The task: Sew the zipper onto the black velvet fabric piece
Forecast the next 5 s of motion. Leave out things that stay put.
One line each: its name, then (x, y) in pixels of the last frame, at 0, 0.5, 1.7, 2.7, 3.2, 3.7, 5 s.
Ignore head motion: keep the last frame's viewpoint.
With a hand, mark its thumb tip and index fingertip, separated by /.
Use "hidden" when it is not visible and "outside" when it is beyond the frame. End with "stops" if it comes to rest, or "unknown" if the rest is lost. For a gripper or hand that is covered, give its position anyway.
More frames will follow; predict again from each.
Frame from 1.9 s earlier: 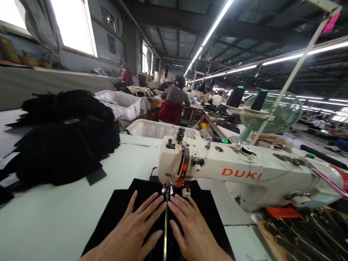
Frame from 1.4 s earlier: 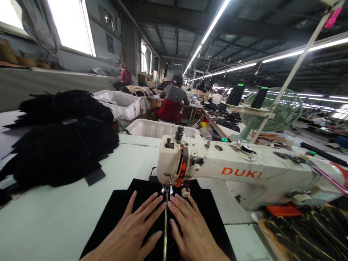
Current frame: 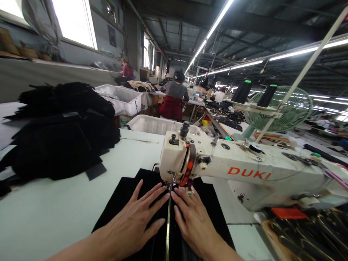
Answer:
black velvet piece with gold zipper: (166, 217) (163, 242) (161, 247) (164, 237) (164, 213) (165, 196) (165, 181)
left hand: (161, 214)/(173, 193) outside outside outside unknown
right hand: (178, 204)/(170, 190) outside/(167, 244) outside outside (169, 241)/(164, 246) (168, 218)/(165, 222) (171, 194)/(173, 181)

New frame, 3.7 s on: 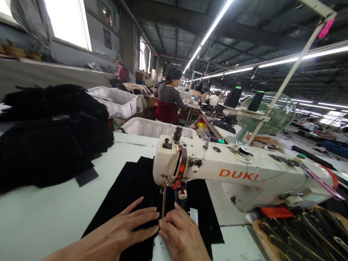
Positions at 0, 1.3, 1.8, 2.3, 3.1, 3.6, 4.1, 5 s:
black velvet piece with gold zipper: (158, 203) (159, 187) (158, 188) (160, 189) (155, 191) (156, 188) (154, 188) (154, 185)
right hand: (161, 226)/(158, 230) (165, 201)/(167, 187) (166, 190)/(167, 180) (171, 195)/(171, 185) (164, 207)/(161, 201) (162, 204)/(162, 201) (162, 200)/(163, 203) (165, 198)/(163, 197)

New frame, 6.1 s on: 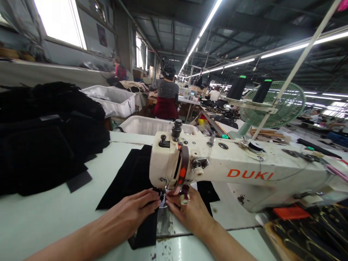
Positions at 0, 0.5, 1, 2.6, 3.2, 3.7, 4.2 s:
left hand: (144, 208)/(166, 203) (154, 211)/(170, 201) (154, 213)/(170, 198) outside outside outside outside
right hand: (167, 200)/(165, 198) (170, 198)/(170, 200) (174, 195)/(175, 198) (190, 188)/(188, 186) (190, 189)/(188, 194) (194, 189)/(197, 187) (192, 192)/(194, 189)

